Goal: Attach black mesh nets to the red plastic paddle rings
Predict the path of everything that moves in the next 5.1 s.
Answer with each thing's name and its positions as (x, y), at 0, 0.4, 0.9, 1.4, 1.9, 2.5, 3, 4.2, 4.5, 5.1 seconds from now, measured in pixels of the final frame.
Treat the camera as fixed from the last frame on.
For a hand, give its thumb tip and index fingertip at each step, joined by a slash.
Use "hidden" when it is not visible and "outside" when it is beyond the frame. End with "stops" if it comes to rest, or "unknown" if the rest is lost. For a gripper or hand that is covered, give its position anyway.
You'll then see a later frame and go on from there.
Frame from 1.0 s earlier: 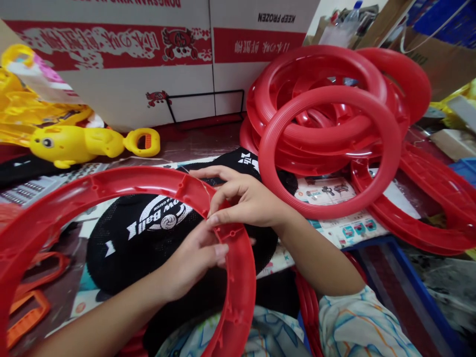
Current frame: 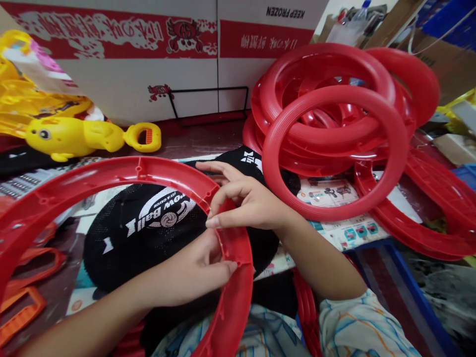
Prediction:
red plastic half-shell ring: (145, 170) (147, 170) (146, 176) (143, 173) (148, 176) (154, 180) (160, 181) (161, 184) (163, 184) (194, 190)
left hand: (243, 258)/(240, 251) (246, 256)/(242, 244) (231, 237)/(224, 214) (233, 252)/(236, 233) (245, 250)/(240, 235) (237, 236)/(228, 222) (238, 235)/(237, 220) (241, 232)/(234, 216) (242, 235)/(235, 220) (238, 239)/(229, 229)
right hand: (207, 224)/(213, 221) (211, 220)/(214, 219) (206, 224)/(208, 222) (202, 219)/(208, 219) (202, 214)/(211, 215) (215, 227)/(217, 225) (216, 226)/(203, 220) (225, 207)/(224, 216) (223, 207)/(224, 217) (221, 224)/(219, 220)

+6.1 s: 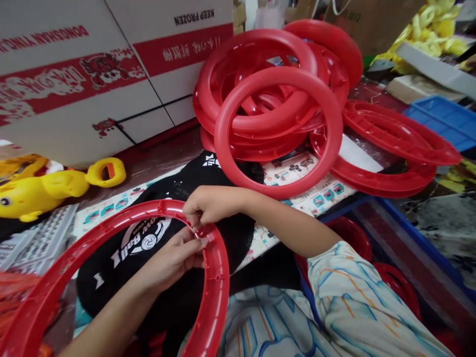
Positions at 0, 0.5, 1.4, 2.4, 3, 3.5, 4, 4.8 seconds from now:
red plastic half-shell ring: (138, 212) (132, 215) (122, 209) (106, 213) (114, 212) (113, 210) (101, 211) (102, 216)
thin copper LED wire: hidden hidden hidden hidden (112, 263) (117, 259) (189, 226) (155, 188)
left hand: (215, 237)/(210, 234) (210, 226)/(206, 227) (219, 241)/(219, 246) (221, 237)/(220, 237) (210, 230)/(211, 222) (207, 231)/(201, 217) (211, 242)/(207, 226) (213, 240)/(199, 215)
right hand: (202, 220)/(202, 225) (195, 221)/(193, 224) (181, 230)/(181, 221) (171, 226)/(173, 222) (175, 224)/(174, 220) (172, 227)/(176, 225) (187, 233)/(192, 228) (180, 227)/(179, 224)

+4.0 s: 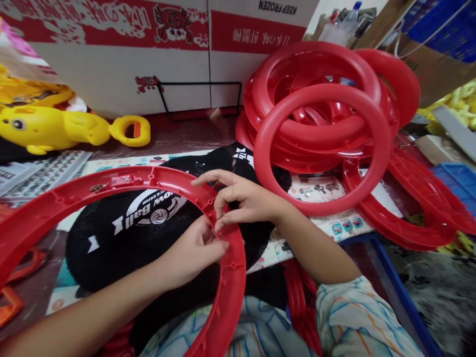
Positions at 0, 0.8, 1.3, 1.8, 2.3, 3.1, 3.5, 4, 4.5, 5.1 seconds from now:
red plastic half-shell ring: (138, 178) (135, 183) (139, 180) (143, 179) (141, 178) (146, 173) (146, 177) (143, 177) (148, 175) (142, 171)
thin copper LED wire: (217, 220) (193, 169) (212, 162) hidden hidden hidden hidden hidden hidden hidden
left hand: (237, 244)/(231, 225) (237, 242)/(220, 210) (236, 230)/(230, 214) (238, 237)/(226, 220) (231, 229)/(225, 221) (244, 250)/(241, 235) (235, 224)/(224, 210) (237, 240)/(236, 228) (239, 242)/(239, 224) (230, 223)/(225, 218)
right hand: (216, 228)/(222, 224) (209, 218)/(210, 215) (209, 216)/(213, 215) (215, 224)/(219, 219) (215, 217)/(218, 218) (214, 218)/(219, 215) (210, 217)/(210, 214) (209, 213)/(214, 214) (205, 205)/(211, 206) (206, 216)/(207, 215)

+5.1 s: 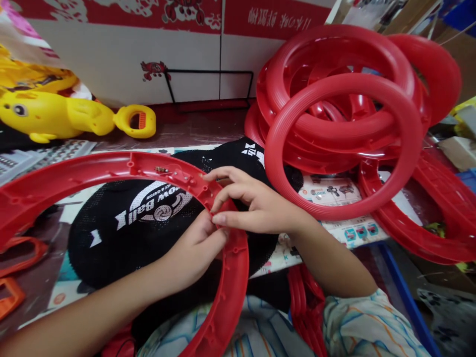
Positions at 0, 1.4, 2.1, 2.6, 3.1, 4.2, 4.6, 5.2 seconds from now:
red plastic half-shell ring: (145, 166) (134, 171) (151, 174) (164, 178) (174, 181) (154, 171) (146, 169) (142, 157)
thin copper LED wire: hidden (267, 232) (265, 224) (269, 236) (262, 254) (241, 239) (236, 196) (258, 209)
left hand: (238, 226)/(232, 219) (249, 248)/(251, 236) (242, 239)/(243, 230) (241, 237)/(241, 226) (234, 239)/(230, 239) (240, 243)/(235, 225) (238, 228)/(234, 216) (224, 326)/(231, 238)
right hand: (213, 218)/(213, 217) (227, 237)/(230, 236) (227, 233)/(230, 239) (224, 231)/(231, 239) (225, 235)/(229, 241) (240, 229)/(241, 226) (223, 292)/(223, 293) (233, 283)/(227, 281)

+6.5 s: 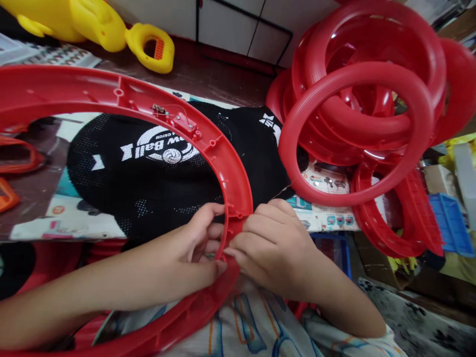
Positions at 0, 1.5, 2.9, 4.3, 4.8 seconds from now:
red plastic half-shell ring: (130, 95) (134, 103) (163, 83) (173, 85) (167, 89)
thin copper LED wire: (281, 192) (296, 157) hidden hidden hidden
left hand: (229, 270)/(239, 215) (236, 260)/(238, 240) (256, 261)/(258, 231) (290, 261)/(306, 229) (291, 266)/(300, 242)
right hand: (232, 240)/(240, 247) (260, 207)/(261, 219) (258, 206)/(270, 220) (283, 229)/(277, 232) (275, 243)/(288, 238)

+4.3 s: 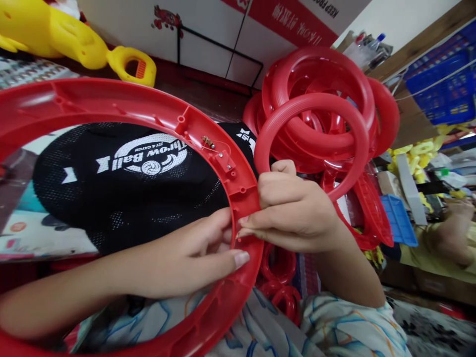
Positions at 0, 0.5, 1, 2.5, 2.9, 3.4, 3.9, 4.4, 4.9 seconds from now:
red plastic half-shell ring: (149, 109) (144, 111) (146, 112) (137, 135) (144, 125) (150, 120) (145, 117) (150, 117) (150, 115)
left hand: (253, 252)/(268, 225) (253, 256)/(265, 237) (249, 251)/(250, 252) (249, 234)/(248, 199) (242, 254)/(253, 215) (255, 248)/(257, 231) (256, 238)/(258, 216) (255, 245)/(258, 218) (255, 251)/(258, 218)
right hand: (245, 225)/(244, 229) (238, 236)/(253, 234) (246, 234)/(278, 253) (235, 213)/(237, 221) (255, 209)/(257, 220) (249, 211)/(254, 222) (256, 208)/(248, 221) (248, 204)/(244, 218) (251, 204)/(246, 207)

